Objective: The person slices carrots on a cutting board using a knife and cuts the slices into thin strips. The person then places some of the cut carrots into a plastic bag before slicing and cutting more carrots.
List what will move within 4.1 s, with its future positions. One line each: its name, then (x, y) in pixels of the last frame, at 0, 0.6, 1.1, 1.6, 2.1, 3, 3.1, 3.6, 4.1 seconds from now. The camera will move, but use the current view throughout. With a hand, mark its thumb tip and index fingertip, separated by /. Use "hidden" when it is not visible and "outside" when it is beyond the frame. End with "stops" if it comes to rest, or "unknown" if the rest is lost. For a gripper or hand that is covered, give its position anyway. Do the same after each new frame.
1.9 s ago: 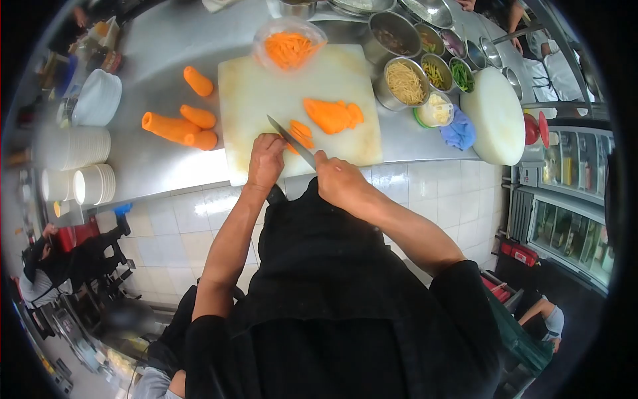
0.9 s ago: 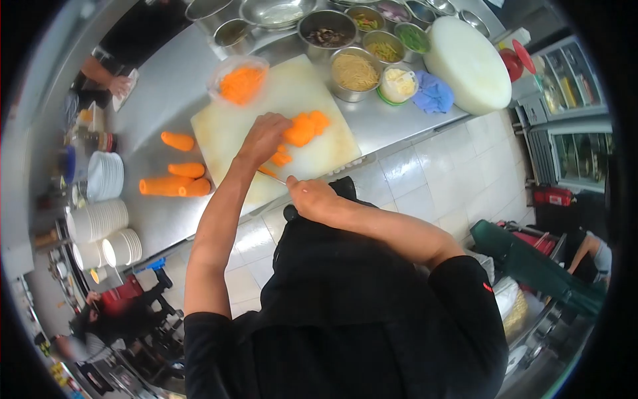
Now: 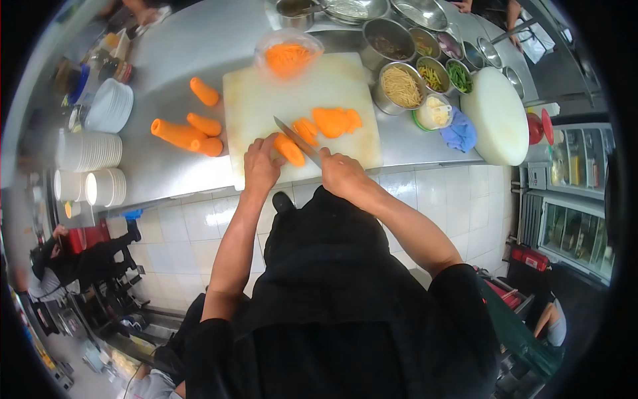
kitchen knife: (302, 144) (293, 142) (292, 141) (288, 142) (287, 144) (285, 146) (284, 146) (287, 147) (292, 140)
left hand: (283, 158)/(274, 136) (284, 143)/(286, 141) (281, 143)/(283, 142) (279, 144)/(282, 141) (279, 148)/(282, 146) (276, 150)/(279, 148) stops
right hand: (329, 165)/(327, 156) (323, 164)/(321, 156) (322, 159)/(321, 152) (318, 162)/(316, 152) (319, 165)/(316, 154) (313, 166)/(313, 159) (314, 164)/(313, 159) (320, 166)/(317, 156) (318, 161)/(317, 150)

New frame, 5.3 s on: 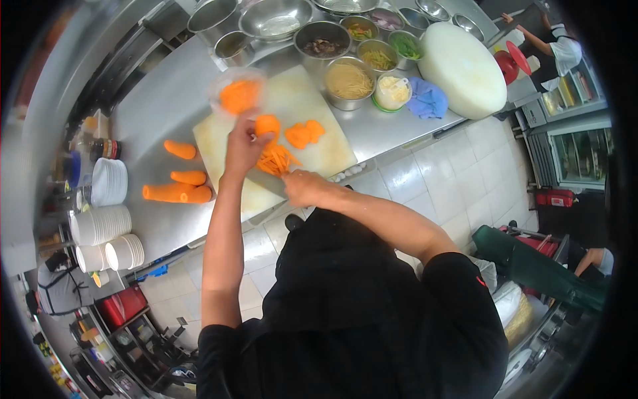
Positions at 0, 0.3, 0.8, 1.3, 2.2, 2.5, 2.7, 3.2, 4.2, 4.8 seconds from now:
kitchen knife: (270, 182) (270, 165) (264, 173) (259, 172) (253, 174) (252, 175) (251, 177) stops
stack of wide carrot slices: (266, 126) (261, 177) (261, 182) (262, 182) (261, 185) (258, 186) (259, 185) (257, 187) (251, 183) (250, 184)
left hand: (268, 132)/(262, 110) (259, 172)/(248, 163) (251, 175)/(251, 170) (251, 176)/(251, 172) (248, 178)/(248, 174) (246, 179)/(246, 175) (246, 182)/(248, 179) (246, 185)/(246, 182) stops
right hand: (294, 191)/(290, 184) (295, 177)/(294, 166) (292, 188)/(288, 177) (290, 186)/(285, 175) (281, 187)/(277, 177) (280, 186)/(278, 179) stops

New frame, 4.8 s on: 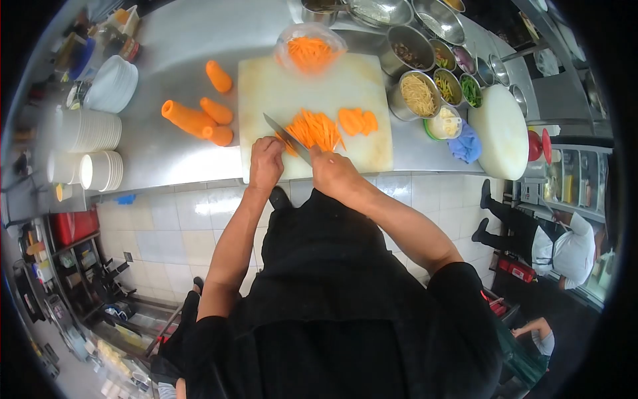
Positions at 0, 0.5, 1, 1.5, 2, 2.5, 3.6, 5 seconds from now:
kitchen knife: (293, 143) (297, 141) (303, 141) (287, 150) (289, 148) (313, 138) (299, 139) (293, 143)
stack of short carrot slices: (350, 121) (350, 121) (350, 121) (358, 124) (347, 123) (285, 146) (285, 140) (285, 147)
left hand: (278, 148)/(283, 144) (282, 149)/(283, 146) (281, 149)/(283, 146) (349, 118)/(367, 109) (348, 125)/(355, 113) (276, 151)/(287, 142) (289, 146)/(282, 137) (280, 145)/(281, 143)
right hand: (321, 163)/(319, 157) (327, 167)/(324, 158) (330, 170)/(328, 158) (321, 180)/(316, 164) (320, 180)/(315, 164) (340, 162)/(337, 152) (327, 166)/(326, 158) (320, 167)/(320, 162)

